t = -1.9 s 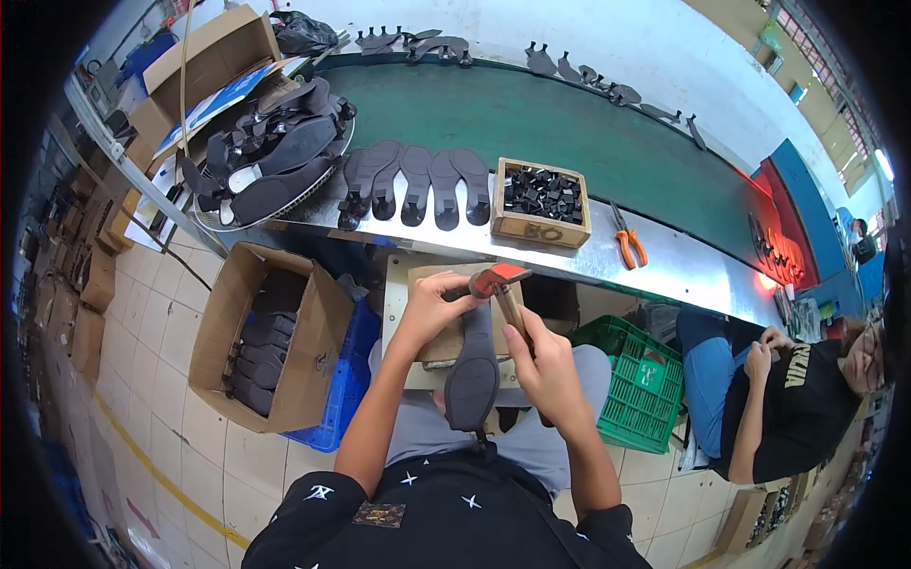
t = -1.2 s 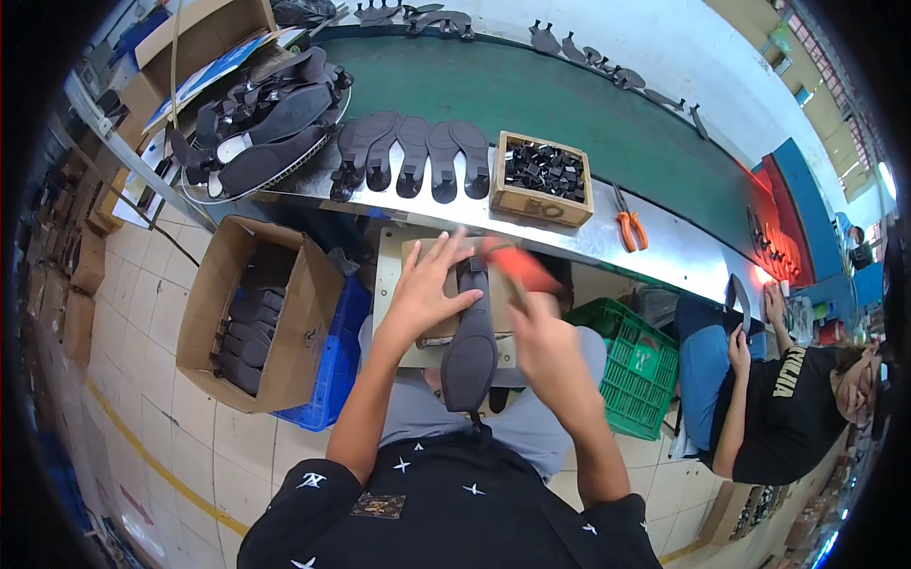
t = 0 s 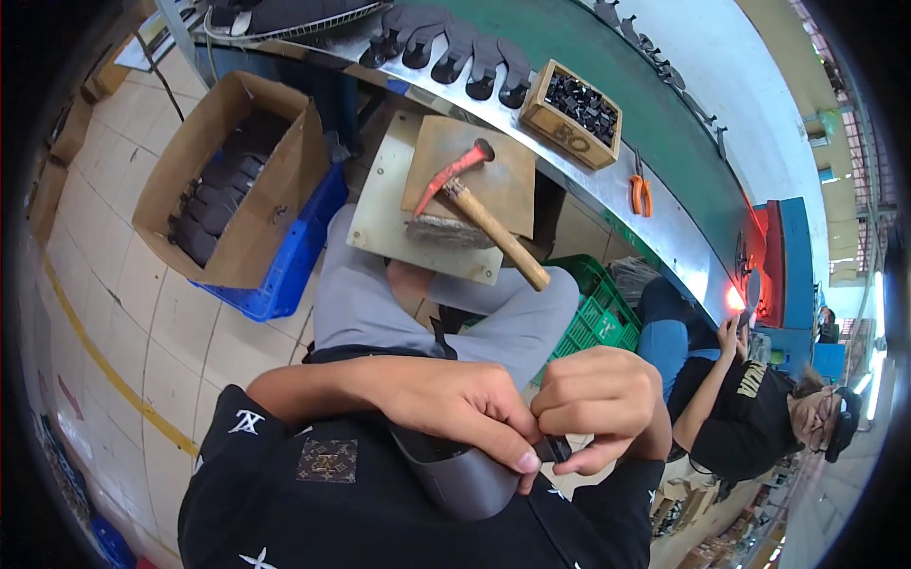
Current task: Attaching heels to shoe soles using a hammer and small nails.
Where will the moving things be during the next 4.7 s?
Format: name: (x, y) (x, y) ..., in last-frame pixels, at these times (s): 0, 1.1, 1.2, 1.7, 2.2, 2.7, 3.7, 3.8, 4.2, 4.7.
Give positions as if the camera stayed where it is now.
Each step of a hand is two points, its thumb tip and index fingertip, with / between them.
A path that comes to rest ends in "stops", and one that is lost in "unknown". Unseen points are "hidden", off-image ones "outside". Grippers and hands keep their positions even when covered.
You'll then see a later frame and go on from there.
dark heeled shoe sole: (470, 477) (463, 509) (476, 486) (479, 373) outside (429, 32) (469, 46) stops
green plastic crate: (587, 316) (587, 316) (587, 316) (587, 316) (587, 316) (587, 316) (587, 342) (587, 341) (589, 345) (590, 350)
left hand: (535, 463)/(527, 481) (506, 505)/(503, 500) (521, 459)/(514, 458) (525, 328)/(508, 332) outside (429, 62)/(419, 49) (440, 305)/(452, 297) (430, 302)/(440, 296) (422, 293)/(432, 289) (432, 297)/(443, 291)
right hand: (547, 459)/(538, 427) (538, 503)/(543, 455) (547, 463)/(535, 415) (552, 341)/(521, 334) (521, 337)/(506, 327) (515, 338)/(502, 328) (570, 315)/(571, 316) (568, 312)/(569, 312) (562, 317)/(562, 317) (556, 324)/(553, 331)

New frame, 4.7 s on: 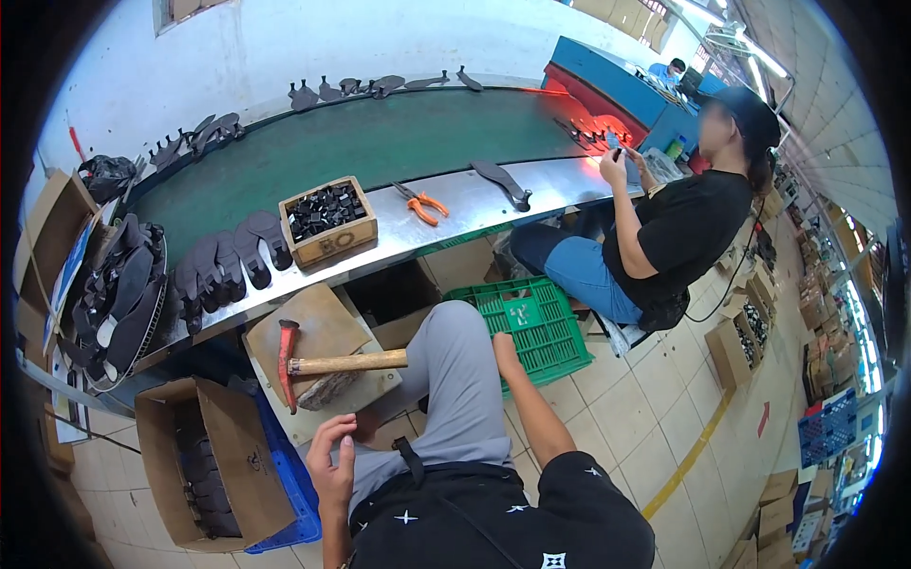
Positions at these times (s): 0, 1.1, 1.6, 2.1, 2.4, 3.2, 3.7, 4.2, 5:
red-headed hammer with wooden handle: (332, 364) (332, 364) (332, 364) (332, 364) (332, 364) (332, 364) (437, 348) (516, 358) (472, 269)
dark heeled shoe sole: (501, 182) (501, 182) (501, 182) (501, 182) (501, 182) (268, 401) (305, 350) (319, 340) (319, 340)
left hand: (349, 439)/(352, 429) (379, 418)/(383, 403) (322, 351)/(291, 322) (319, 352)/(290, 323) (319, 350)/(292, 321) (272, 375)/(232, 332) (289, 301)/(269, 282) (290, 226)/(289, 222) (339, 278)/(333, 246)
right hand: (491, 340)/(495, 346) (498, 353)/(499, 356) (449, 322)/(459, 307) (450, 318)/(457, 308) (528, 191)/(536, 183) (332, 375)/(319, 286) (452, 383)/(448, 364) (491, 367)/(484, 369) (416, 293)/(411, 268)

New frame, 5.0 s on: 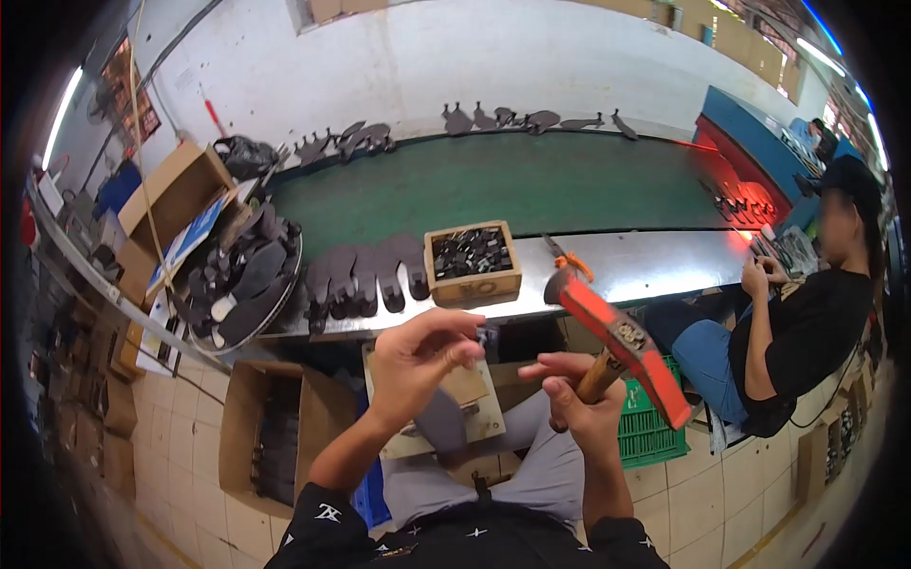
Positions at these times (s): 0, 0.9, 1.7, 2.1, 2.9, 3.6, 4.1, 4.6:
red-headed hammer with wooden handle: (604, 370) (448, 314) (435, 330) (441, 362) (445, 364) (443, 363) (452, 384) (452, 384)
dark heeled shoe sole: (438, 415) (438, 406) (448, 418) (448, 418) (449, 416) (443, 482) (447, 510) (457, 543)
small black heel tip: (481, 336) (419, 344) (426, 356) hidden hidden (442, 418) (467, 461) (503, 503)
left hand: (476, 352)/(476, 319) (428, 353)/(419, 341) (429, 365)/(425, 350) (428, 369)/(427, 356) (438, 382)/(383, 330) (442, 441)/(437, 437) (465, 472)/(495, 485) (490, 521)/(502, 547)
right hand: (545, 382)/(546, 354) (434, 342)/(433, 335) (443, 355)/(438, 339) (455, 390)/(453, 365) (462, 390)/(458, 364) (461, 381)/(456, 352) (475, 455)/(444, 460) (508, 523)/(498, 494)

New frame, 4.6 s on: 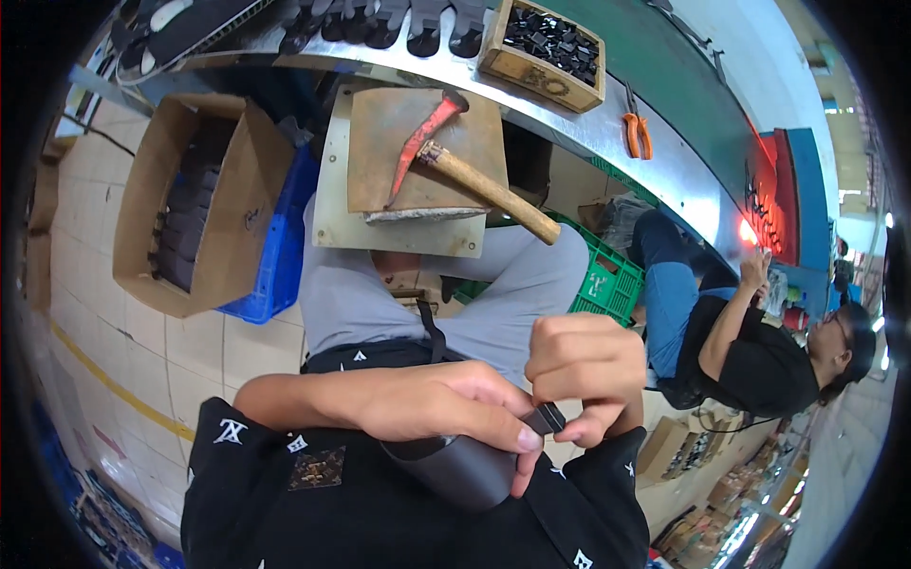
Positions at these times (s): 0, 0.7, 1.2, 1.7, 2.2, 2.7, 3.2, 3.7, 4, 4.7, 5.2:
red-headed hammer with wooden handle: (470, 178) (470, 178) (470, 178) (470, 178) (470, 178) (470, 178) (470, 178) (470, 178) (470, 178) (470, 178) (576, 298)
dark heeled shoe sole: (467, 467) (464, 439) (468, 434) (446, 498) (461, 418) hidden outside (394, 2) outside stops
dark heeled shoe sole: hidden hidden hidden hidden hidden (687, 167) (687, 167) (687, 167) (687, 167) (445, 170) (428, 189)
small black heel tip: (549, 417) (505, 350) (509, 348) (533, 459) (526, 335) hidden outside hidden hidden hidden hidden
left hand: (534, 447)/(525, 479) (502, 394)/(509, 415) (504, 377)/(513, 395) (515, 482)/(494, 506) (525, 380)/(521, 398) unknown
right hand: (564, 459)/(535, 395) (597, 325)/(534, 305) (559, 342)/(518, 300) (532, 479)/(520, 433) (567, 369)/(534, 313) (600, 281)/(579, 285) (548, 293)/(532, 297) (572, 283)/(554, 284) (706, 208)/(732, 214) (488, 170)/(556, 104) (543, 320)/(546, 306)

